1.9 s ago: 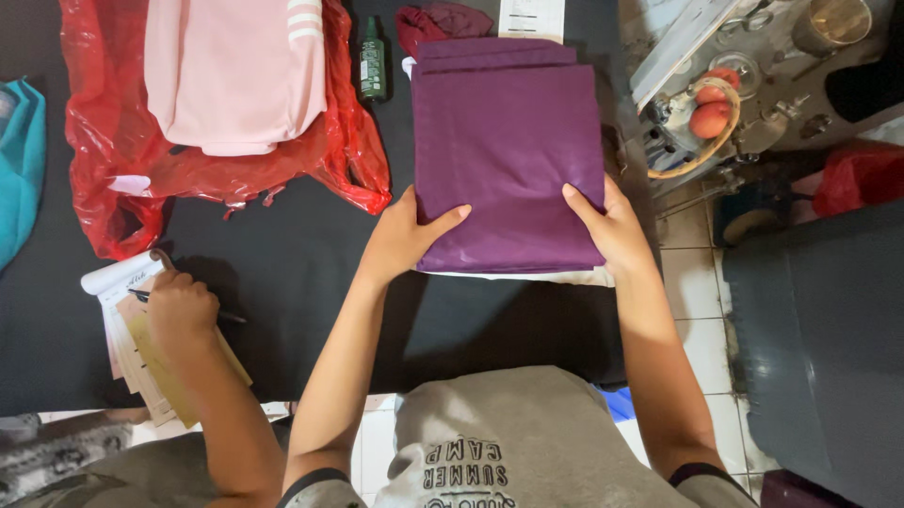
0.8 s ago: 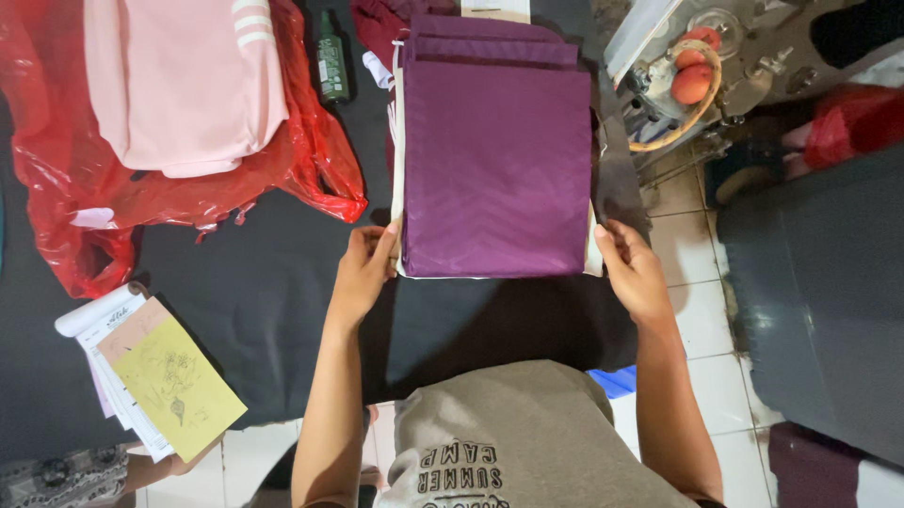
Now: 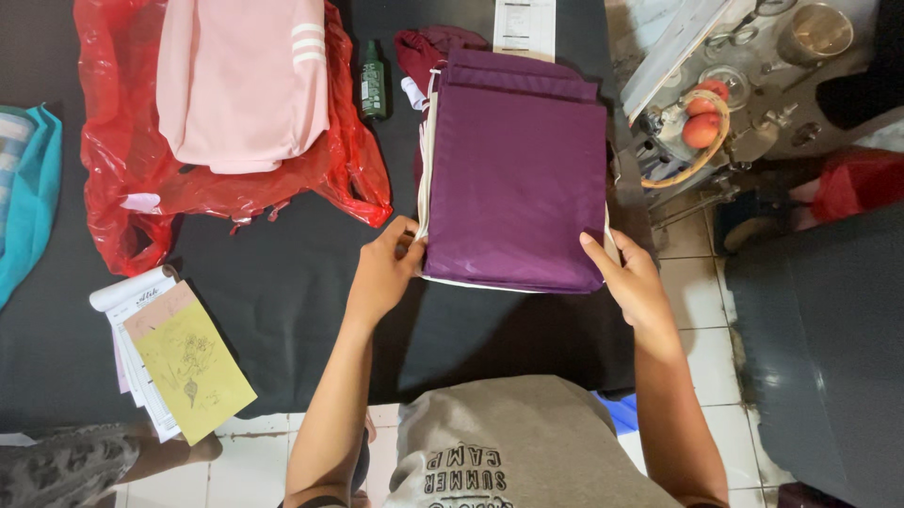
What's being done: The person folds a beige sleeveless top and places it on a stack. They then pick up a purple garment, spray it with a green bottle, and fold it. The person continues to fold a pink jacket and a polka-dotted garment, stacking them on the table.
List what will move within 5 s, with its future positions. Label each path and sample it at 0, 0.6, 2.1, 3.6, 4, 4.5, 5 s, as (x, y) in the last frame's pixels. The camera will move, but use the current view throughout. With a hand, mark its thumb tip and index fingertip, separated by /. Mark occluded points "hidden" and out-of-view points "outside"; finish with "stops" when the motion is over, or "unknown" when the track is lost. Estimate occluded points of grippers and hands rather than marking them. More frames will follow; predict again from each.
folded purple cloth: (516, 181) (527, 176) (541, 104) (495, 149) (514, 160) (522, 158) (524, 137)
beige folded top: (487, 286) (509, 281) (536, 210) (499, 250) (519, 260) (517, 256) (538, 233)
left hand: (421, 241)/(418, 238) (467, 195)/(445, 205) (463, 108)/(461, 99) (455, 208)/(407, 189) (459, 205)/(449, 204) (475, 205)/(434, 146) (482, 169)/(433, 118)
right hand: (588, 238)/(584, 230) (589, 209)/(583, 193) (614, 122)/(620, 103) (564, 190)/(566, 174) (627, 216)/(588, 212) (526, 297)/(542, 281) (493, 246)/(481, 215)

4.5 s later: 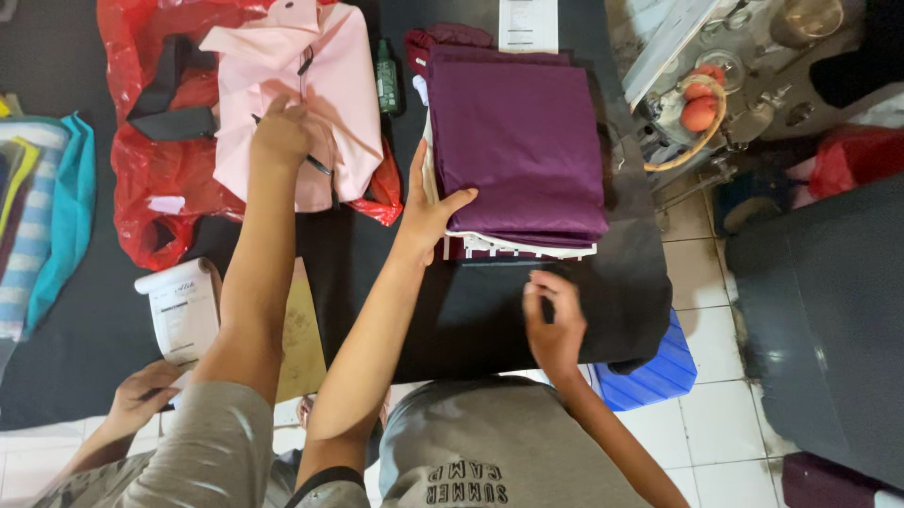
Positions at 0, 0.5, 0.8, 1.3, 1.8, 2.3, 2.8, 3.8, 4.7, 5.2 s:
folded purple cloth: (516, 148) (515, 125) (516, 115) (510, 126) (506, 145) (508, 165) (506, 169) (482, 133) (437, 153) (433, 152)
beige folded top: (516, 246) (534, 218) (549, 207) (543, 226) (532, 248) (521, 267) (510, 270) (452, 245) (515, 120) (525, 164)
polka-dot and striped garment bundle: (501, 254) (513, 225) (493, 208) (623, 170) (617, 196) (585, 251) stops
left hand: (471, 197)/(428, 141) (476, 162)/(425, 114) (470, 148)/(421, 107) (449, 178)/(406, 135) (450, 196)/(397, 168) (461, 219)/(462, 221) (436, 202)/(431, 201) (428, 145)/(417, 121) (396, 197)/(355, 168) (401, 195)/(366, 162)
right hand: (527, 285)/(541, 269) (492, 237)/(479, 207) (524, 238)/(506, 214) (626, 260)/(594, 232) (621, 205)/(629, 207) (596, 169)/(602, 181) (591, 155)/(594, 172) (541, 155)/(558, 114) (492, 182)/(525, 132) (513, 206)/(550, 166)

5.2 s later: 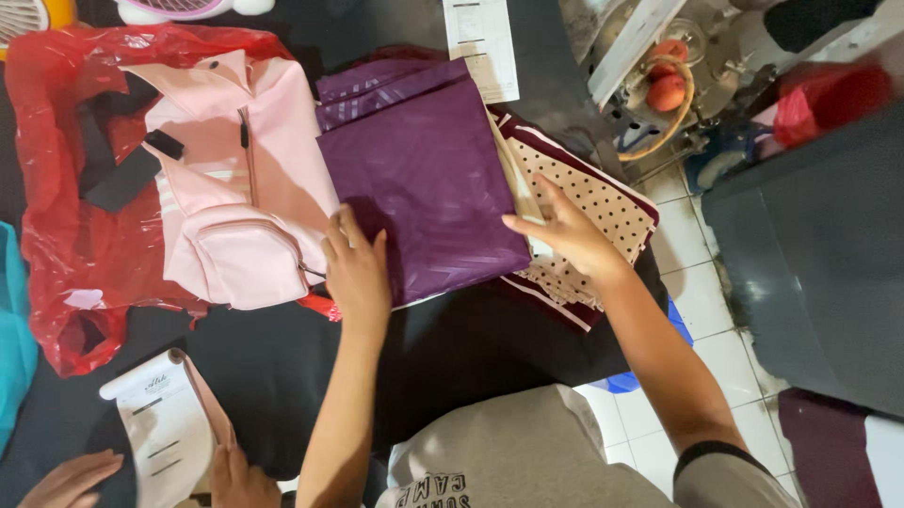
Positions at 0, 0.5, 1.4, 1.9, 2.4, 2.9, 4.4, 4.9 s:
folded purple cloth: (420, 186) (422, 197) (453, 188) (469, 184) (436, 289) stops
beige folded top: (516, 183) (513, 206) (545, 211) stops
polka-dot and striped garment bundle: (582, 219) (582, 219) (577, 222) (586, 221) (625, 233) (621, 239) (423, 103) (400, 169)
left hand: (390, 229)/(348, 202) (488, 282)/(493, 221) (536, 284)/(530, 232) (546, 281)/(534, 228) (554, 310)/(527, 289) (607, 305)/(583, 309) (381, 192)/(332, 157) (391, 251)/(352, 226)
right hand: (507, 224)/(536, 175) (508, 236)/(522, 188) (574, 210)/(597, 192) (602, 234)/(602, 194) (666, 258)/(667, 230) (668, 262)/(654, 250) (488, 169)/(497, 115) (463, 225)/(486, 177)

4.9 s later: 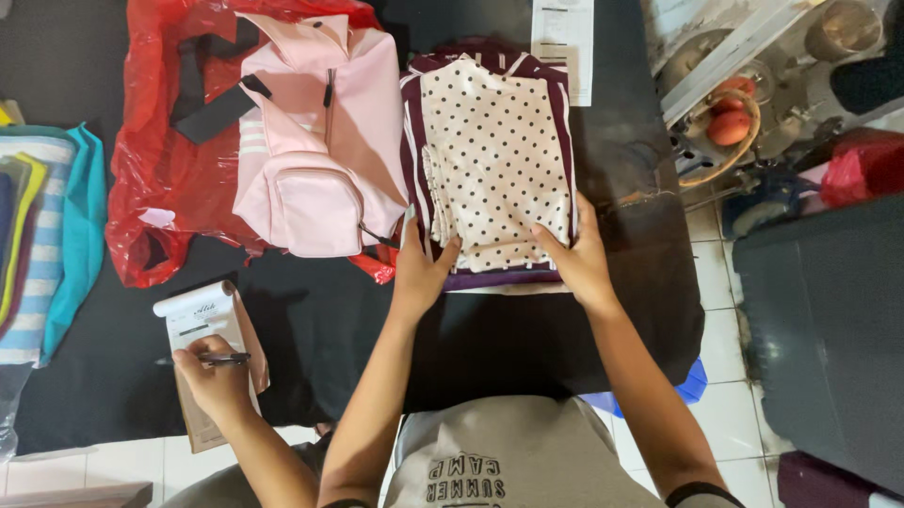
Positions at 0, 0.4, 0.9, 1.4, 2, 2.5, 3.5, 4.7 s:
folded purple cloth: (501, 279) (501, 279) (501, 279) (501, 279) (501, 279) (501, 279) (515, 296) (510, 291)
beige folded top: (516, 289) (516, 289) (516, 289) (569, 234) (580, 230) (544, 299) (540, 306) (610, 209)
polka-dot and striped garment bundle: (492, 162) (483, 173) (488, 170) (492, 175) (492, 175) (492, 175) (499, 179) (494, 171)
left hand: (458, 239)/(424, 209) (447, 249)/(395, 206) (504, 257)/(493, 206) (509, 265)/(497, 209) (486, 241)/(482, 198) (412, 325)/(463, 319) (438, 279)/(433, 279) (426, 258)/(420, 247)
right hand: (533, 227)/(563, 185) (530, 239)/(575, 190) (516, 238)/(517, 202) (591, 246)/(565, 262) (556, 253)/(552, 244) (563, 241)/(556, 230) (612, 241)/(570, 243) (656, 236)/(650, 223)

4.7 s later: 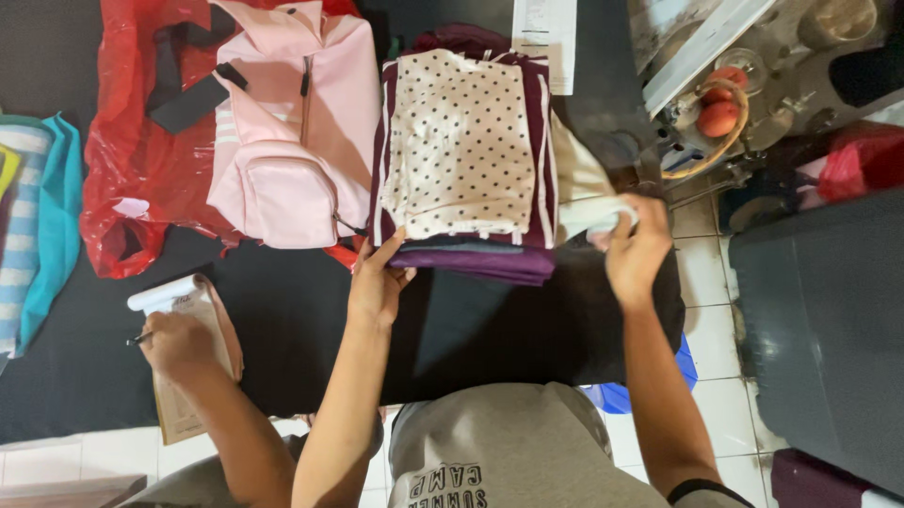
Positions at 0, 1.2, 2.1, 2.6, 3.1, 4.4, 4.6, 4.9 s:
folded purple cloth: (477, 264) (469, 285) stops
polka-dot and striped garment bundle: (463, 144) (471, 182) (439, 146) (439, 146) (439, 146) (439, 146) (449, 164) (455, 172)
green spray bottle: hidden (380, 33) (380, 33) (380, 33) (380, 33) outside (474, 18) (456, 40)
small maroon garment: (431, 41) (431, 41) (431, 41) (431, 41) (431, 41) (431, 41) (427, 35) (425, 60)
small purple garment: (473, 35) (473, 35) (473, 35) (473, 35) (473, 35) (473, 35) (456, 26) (441, 46)
left hand: (398, 234)/(394, 224) (431, 194)/(401, 180) (500, 154)/(518, 140) (192, 384)/(180, 364) (172, 386)/(168, 365) (455, 74)/(424, 44) (467, 78)/(419, 58) (461, 80)/(426, 94)
right hand: (628, 210)/(622, 198) (530, 148)/(536, 157) (511, 191)/(530, 155) (538, 183)/(535, 172) (544, 138)/(546, 124) outside (449, 54)/(469, 19) (445, 70)/(456, 57)

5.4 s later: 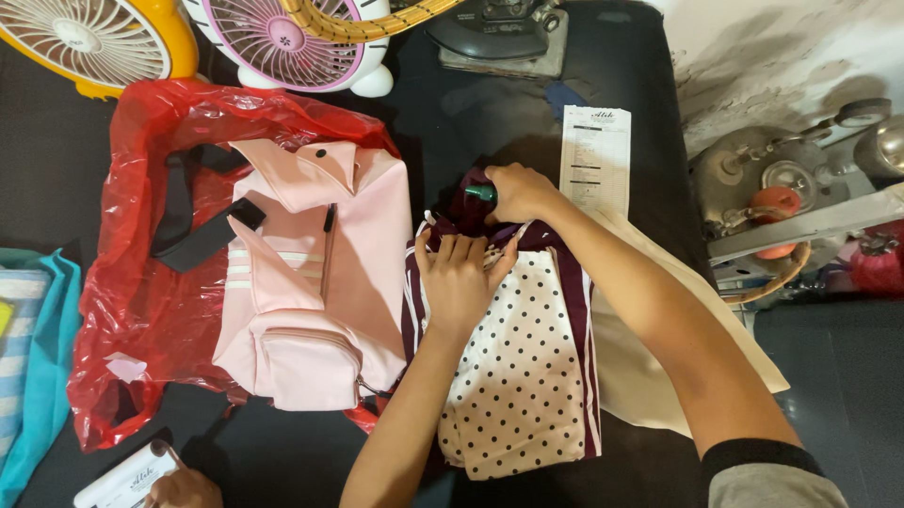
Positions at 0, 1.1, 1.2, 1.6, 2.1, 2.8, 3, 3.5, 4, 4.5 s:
green spray bottle: (483, 193) (634, 279) (606, 315) (679, 369) (673, 424) (616, 473) (615, 479) (561, 415) (538, 341) (590, 416)
small maroon garment: (466, 209) (558, 301) (537, 312) (484, 363) (487, 355) (471, 328) (471, 333) (482, 379) stops
small purple garment: (480, 178) (590, 205) (560, 243) (594, 330) (581, 386) (528, 366) (535, 374) (532, 383) stops
left hand: (510, 240)/(478, 249) (515, 332)/(494, 275) (542, 360)/(514, 302) (511, 375)/(465, 332) (499, 358)/(454, 310) (565, 386)/(557, 333) (549, 387)/(547, 341) (466, 379)/(466, 336) (458, 374)/(441, 332) (449, 372)/(444, 331)
right hand: (488, 224)/(493, 183) (566, 243)/(572, 204) (544, 277)/(545, 241) (608, 324)/(624, 305) (612, 364)/(618, 339) (602, 406)/(564, 369) (581, 420)/(573, 365) (543, 385)/(540, 360) (509, 322)/(502, 298) (568, 388)/(567, 360)

